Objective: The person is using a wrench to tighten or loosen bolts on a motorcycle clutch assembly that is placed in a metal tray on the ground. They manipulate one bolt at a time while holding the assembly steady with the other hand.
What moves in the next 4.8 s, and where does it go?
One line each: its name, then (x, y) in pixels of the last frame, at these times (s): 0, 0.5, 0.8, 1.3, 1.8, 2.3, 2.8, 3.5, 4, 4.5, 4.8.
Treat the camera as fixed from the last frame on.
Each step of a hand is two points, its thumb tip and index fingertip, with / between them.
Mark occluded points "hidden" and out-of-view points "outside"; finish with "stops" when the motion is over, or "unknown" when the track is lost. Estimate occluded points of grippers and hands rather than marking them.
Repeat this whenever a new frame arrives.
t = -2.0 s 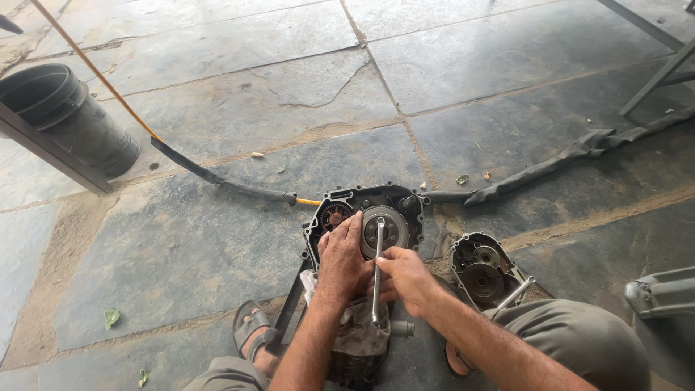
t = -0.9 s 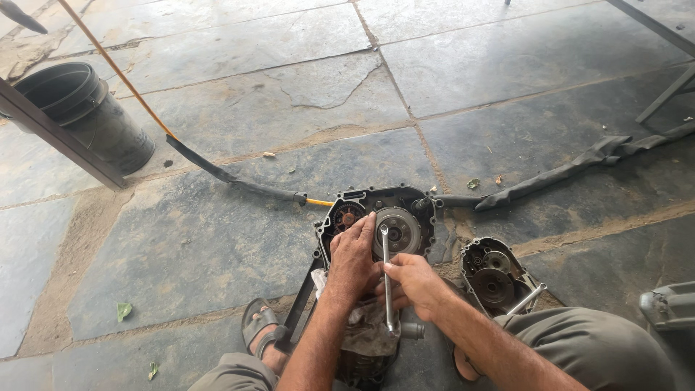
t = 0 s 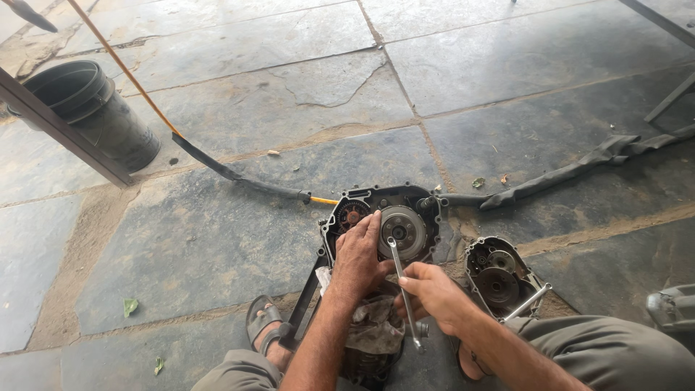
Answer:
silver double-ended ring wrench: (404, 292) (441, 251) (431, 271) (409, 300) (425, 291) (461, 244) (407, 291) (434, 271) (404, 278) (440, 263) (461, 227)
right hand: (402, 277)/(398, 285) (427, 249)/(429, 249) (429, 267)/(424, 272) (409, 288)/(400, 292) (411, 281)/(407, 288) (453, 244)/(450, 245) (410, 272)/(401, 278) (428, 257)/(424, 266) (408, 258)/(399, 265) (428, 249)/(426, 255) (443, 227)/(445, 223)

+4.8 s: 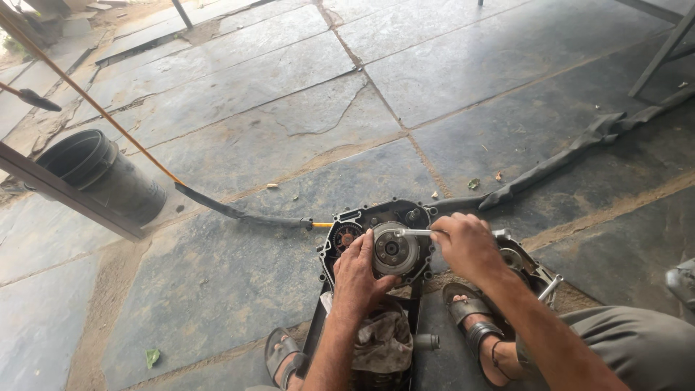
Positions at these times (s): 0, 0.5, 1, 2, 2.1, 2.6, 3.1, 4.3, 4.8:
silver double-ended ring wrench: (452, 234) (403, 284) (442, 238) (407, 275) (425, 255) (406, 304) (389, 318) (439, 248) (404, 316)
right hand: (433, 236)/(435, 232) (399, 268)/(395, 272) (428, 240)/(430, 239) (395, 266)/(397, 271) (416, 257)/(421, 262) (401, 286)/(398, 292) (389, 296)/(382, 302) (423, 249)/(426, 245) (404, 296)/(399, 302)

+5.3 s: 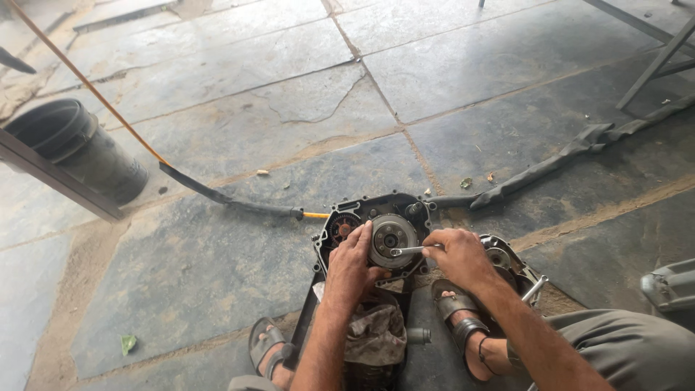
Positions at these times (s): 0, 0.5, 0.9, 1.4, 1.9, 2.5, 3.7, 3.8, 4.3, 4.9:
silver double-ended ring wrench: (445, 249) (406, 301) (386, 307) (378, 296) (429, 267) (400, 302) (396, 295) (395, 293) (453, 244) (397, 281)
right hand: (423, 249)/(423, 244) (403, 281)/(397, 285) (385, 283)/(377, 286) (380, 273)/(369, 277) (412, 261)/(409, 266) (400, 279)/(394, 286) (399, 271)/(391, 276) (397, 270)/(391, 274) (429, 239)/(427, 238) (397, 255)/(393, 261)

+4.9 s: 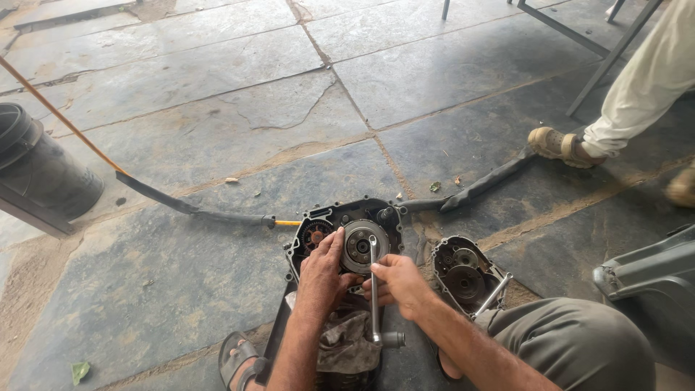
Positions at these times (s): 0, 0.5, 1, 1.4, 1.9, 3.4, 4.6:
silver double-ended ring wrench: (375, 290) (413, 252) (372, 282) (365, 283) (416, 240) (375, 306) (385, 311)
right hand: (374, 264)/(370, 270) (400, 244)/(395, 240) (371, 263)/(366, 264) (364, 267)/(361, 269) (392, 236)/(395, 233) (373, 287)/(369, 293) (379, 294)/(376, 301)

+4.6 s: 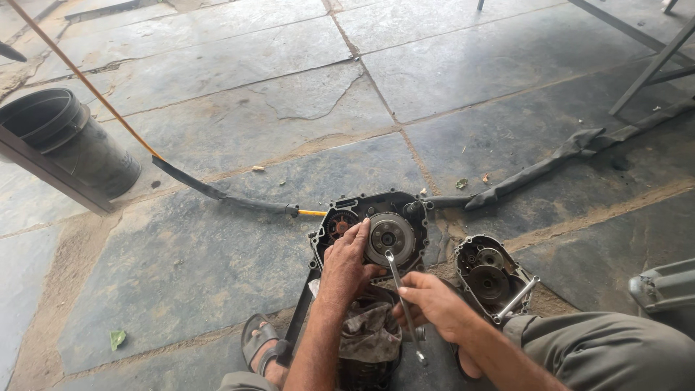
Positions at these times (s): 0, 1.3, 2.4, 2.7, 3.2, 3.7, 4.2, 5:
silver double-ended ring wrench: (405, 305) (407, 292) (407, 284) (392, 281) (445, 243) (389, 278) (431, 253) (377, 284)
right hand: (400, 287)/(396, 295) (406, 276)/(399, 281) (406, 265)/(400, 271) (396, 263)/(389, 267) (429, 235)/(428, 235) (388, 257)/(385, 261) (414, 242)/(413, 242) (378, 265)/(374, 271)

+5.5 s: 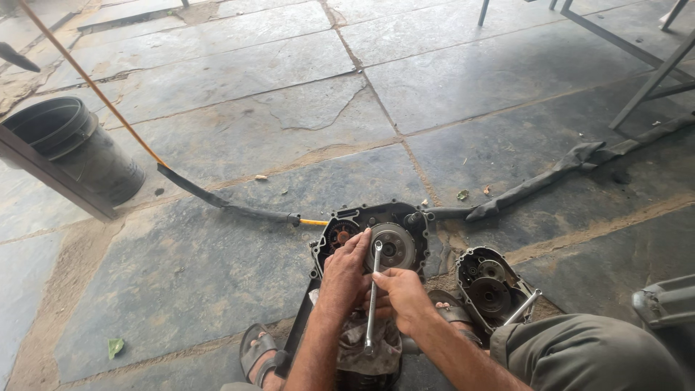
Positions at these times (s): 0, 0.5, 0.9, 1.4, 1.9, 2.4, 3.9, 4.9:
silver double-ended ring wrench: (374, 295) (428, 247) (392, 307) (417, 285) (411, 309) (390, 314) (448, 257) (440, 236)
right hand: (376, 273)/(373, 280) (404, 246)/(411, 244) (388, 287)/(385, 291) (400, 275)/(397, 280) (407, 288)/(403, 295) (391, 292)/(386, 300) (437, 247)/(435, 248) (422, 244)/(430, 243)

